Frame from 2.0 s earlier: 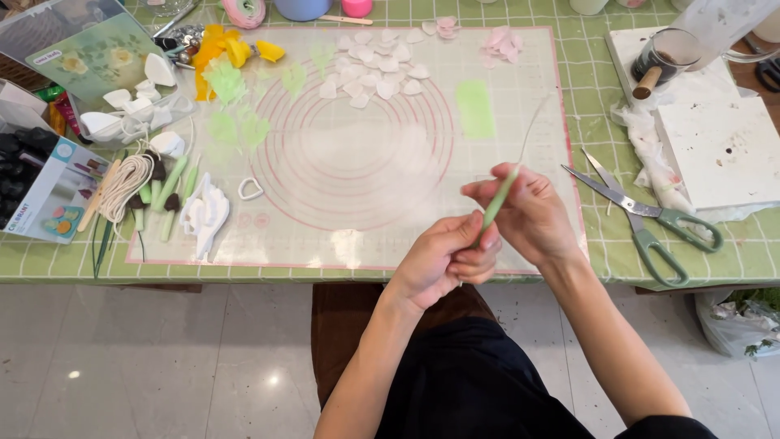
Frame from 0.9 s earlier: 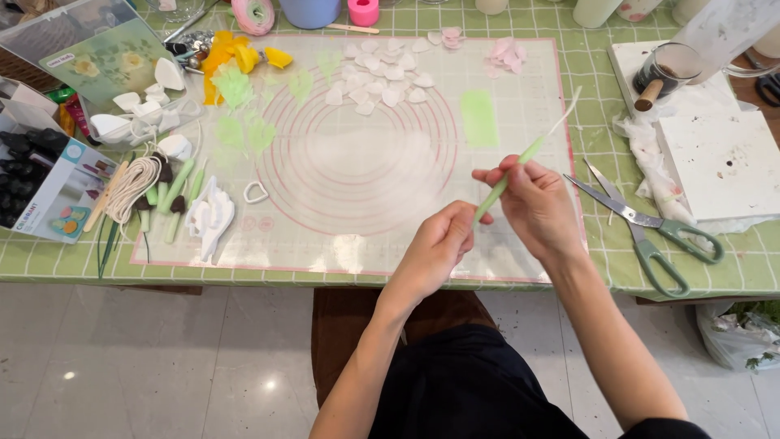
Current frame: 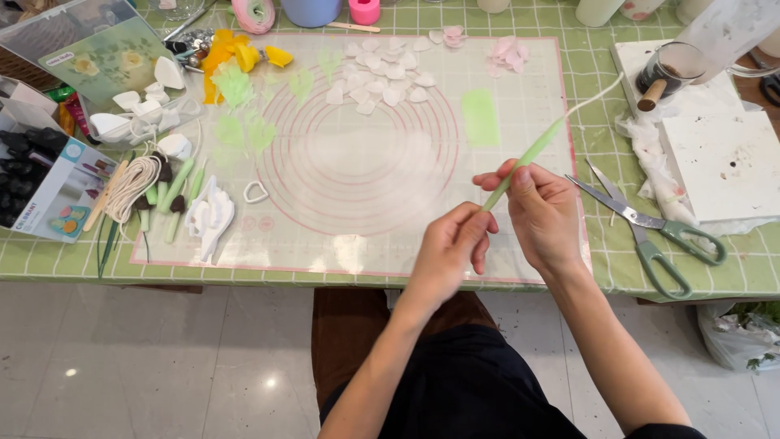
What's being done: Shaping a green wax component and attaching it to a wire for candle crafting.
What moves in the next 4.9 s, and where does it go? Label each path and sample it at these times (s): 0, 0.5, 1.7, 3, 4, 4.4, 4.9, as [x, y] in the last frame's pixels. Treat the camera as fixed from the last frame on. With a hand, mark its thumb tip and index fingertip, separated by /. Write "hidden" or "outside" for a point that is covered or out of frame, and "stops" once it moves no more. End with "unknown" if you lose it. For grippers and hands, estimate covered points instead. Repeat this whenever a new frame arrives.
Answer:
green wax stem with white wick: [523, 163] [514, 165] [457, 178] [537, 184] [617, 172] [643, 156] [654, 140]
green-handled scissors: [637, 219] [637, 219] [637, 219] [637, 219] [654, 222] [654, 233] [673, 229]
left hand: [481, 214]/[486, 231] [472, 218]/[494, 217] [467, 171]/[480, 189] [597, 225]/[614, 195] [622, 179]/[624, 174] [638, 169]/[650, 158] [652, 146]/[656, 143]
right hand: [521, 170]/[500, 174] [496, 192]/[476, 205] [463, 236]/[459, 254] [589, 212]/[574, 222] [670, 264]/[697, 238] [695, 263]/[686, 255] [704, 280]/[635, 270]

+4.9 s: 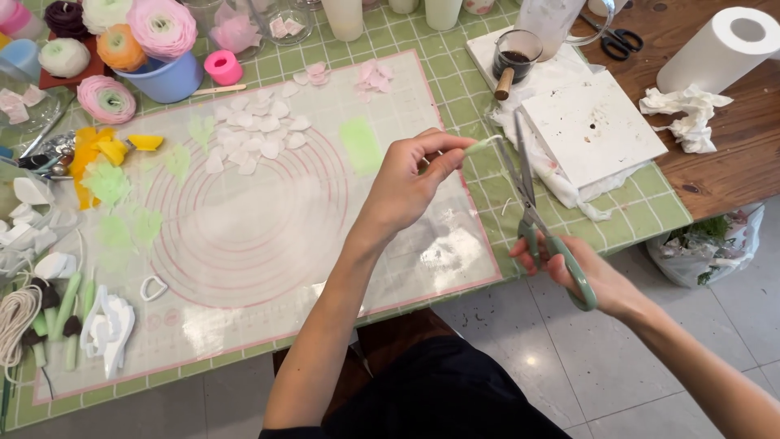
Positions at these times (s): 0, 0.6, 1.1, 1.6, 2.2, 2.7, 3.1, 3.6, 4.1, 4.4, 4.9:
green wax stem with white wick: [468, 150] [437, 175] [482, 174] [460, 188] [401, 228] [380, 183] [343, 212] [363, 209] [373, 204] [366, 203] [374, 200]
green-handled scissors: [533, 215] [518, 210] [529, 213] [516, 210] stops
left hand: [467, 157]/[473, 151] [494, 169]/[493, 168] [510, 175]/[508, 173] [457, 195]/[458, 187] [398, 232]/[388, 235] [375, 261]/[361, 258] [351, 204]/[354, 207] [370, 217]/[356, 216] [375, 217]/[367, 217] [375, 215]/[363, 211] [375, 212]/[369, 215]
right hand: [557, 265]/[521, 259] [522, 247]/[522, 256] [532, 238]/[544, 272] [536, 250]/[561, 211] [412, 229]/[406, 216] [434, 191]/[421, 181] [380, 236]/[371, 213] [378, 232]/[371, 224] [378, 230]/[381, 230] [376, 233]/[373, 222] [380, 227]/[379, 222]

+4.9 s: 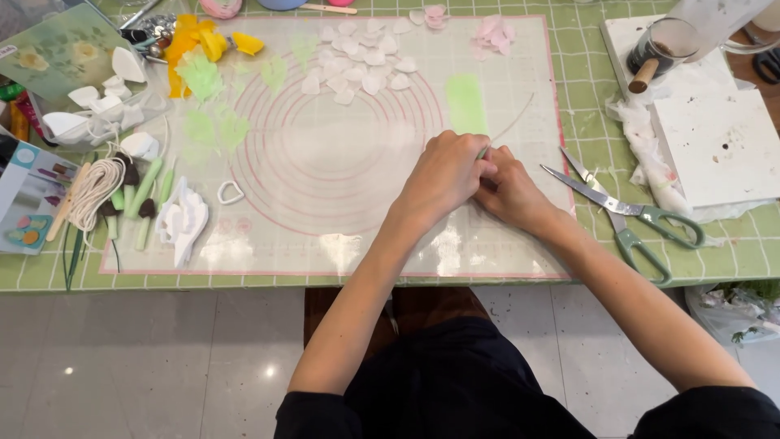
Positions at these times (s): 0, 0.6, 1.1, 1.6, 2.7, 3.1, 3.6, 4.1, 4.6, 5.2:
green wax stem with white wick: [481, 156] [461, 162] [459, 163] [464, 170] [473, 167] [481, 201] [468, 203] [457, 180] [481, 186] [455, 205]
left hand: [486, 167]/[478, 169] [478, 166]/[465, 161] [476, 161]/[464, 163] [472, 170]/[477, 164] [474, 165]/[480, 160] [478, 186]/[498, 198] [461, 168]/[474, 179] [443, 155]/[463, 163] [478, 188]/[481, 178] [352, 178]/[346, 159]
right hand: [470, 187]/[473, 182] [459, 199]/[466, 186] [456, 195]/[464, 187] [463, 205]/[463, 192] [471, 191]/[457, 199] [490, 223]/[471, 225] [483, 210]/[454, 223] [489, 222]/[459, 238] [491, 212]/[471, 215] [443, 149]/[462, 98]

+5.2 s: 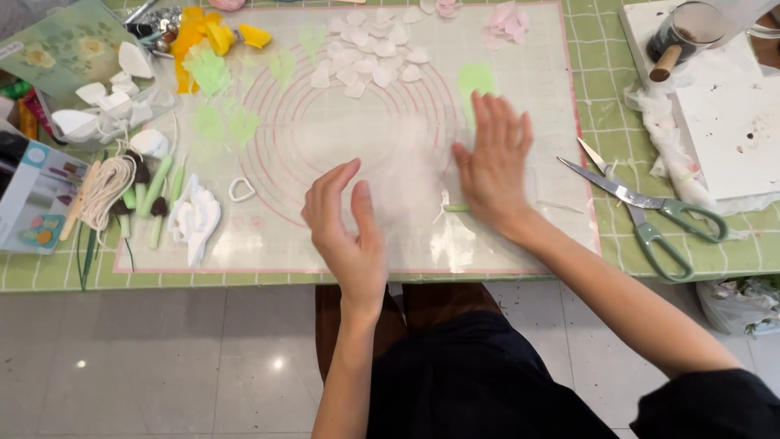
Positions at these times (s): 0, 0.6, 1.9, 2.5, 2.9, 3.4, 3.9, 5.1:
green wax stem with white wick: [469, 209] [455, 200] [489, 188] [492, 202] [498, 192] [496, 208] [500, 216] [492, 203]
left hand: [368, 185]/[362, 166] [372, 164]/[370, 145] [515, 125]/[484, 83] [529, 161]/[493, 112] [538, 152]/[519, 92] [527, 186]/[505, 131] [529, 202]/[508, 148] [528, 140]/[507, 103]
right hand: [456, 151]/[476, 100] [433, 137]/[442, 129] [593, 142]/[584, 153] [612, 156]/[604, 167] [582, 168]/[575, 180] [607, 158]/[599, 167] [612, 158]/[605, 168] [529, 214]/[532, 209]

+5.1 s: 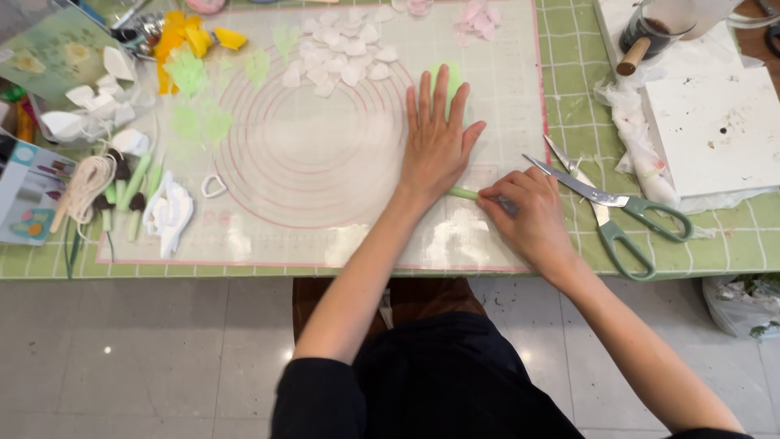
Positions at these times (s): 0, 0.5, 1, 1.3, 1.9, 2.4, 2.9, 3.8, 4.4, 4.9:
green wax stem with white wick: [448, 190] [449, 195] [449, 208] [448, 189] [447, 209] [441, 203] [447, 193] [451, 198] [449, 190] [457, 196]
left hand: [484, 126]/[463, 89] [477, 133]/[457, 83] [472, 154]/[451, 106] [481, 132]/[464, 80] [521, 160]/[483, 111] [530, 168]/[499, 103] [533, 153]/[501, 94] [530, 156]/[511, 101] [531, 146]/[509, 90] [447, 183]/[454, 153]
right hand: [483, 201]/[486, 196] [508, 197]/[506, 188] [556, 168]/[552, 158] [538, 177]/[533, 168] [552, 182]/[549, 172] [555, 179]/[551, 168] [545, 183]/[540, 173] [553, 181]/[550, 169] [554, 183]/[548, 173] [522, 211]/[512, 189]

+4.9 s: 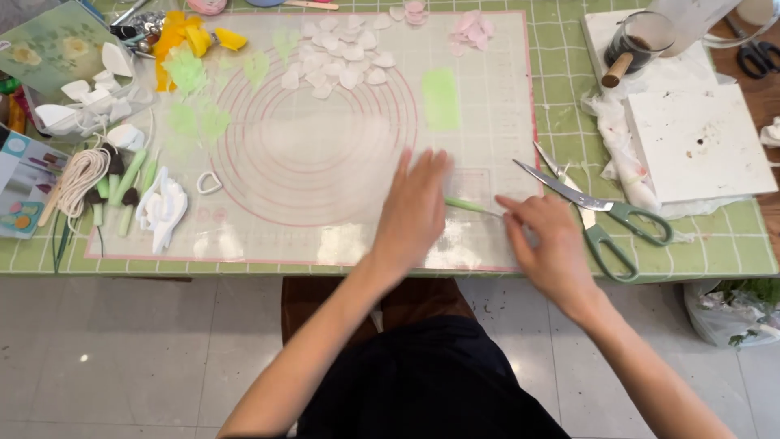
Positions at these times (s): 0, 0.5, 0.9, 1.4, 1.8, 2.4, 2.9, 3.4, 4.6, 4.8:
green wax stem with white wick: [448, 201] [443, 197] [443, 191] [442, 186] [448, 189] [447, 200] [440, 200] [440, 179] [426, 89] [425, 91]
left hand: [439, 188]/[447, 159] [454, 223]/[450, 184] [455, 225]/[451, 183] [453, 223]/[449, 183] [448, 208]/[446, 171] [447, 212]/[442, 172] [419, 224]/[433, 188] [475, 215]/[459, 174] [412, 50]/[441, 68] [422, 73]/[439, 93]
right hand: [511, 216]/[502, 195] [467, 218]/[460, 187] [467, 218]/[460, 185] [465, 217]/[457, 189] [461, 202]/[456, 183] [461, 205]/[453, 177] [496, 242]/[478, 205] [510, 235]/[502, 200] [454, 56]/[435, 59] [454, 60]/[443, 70]

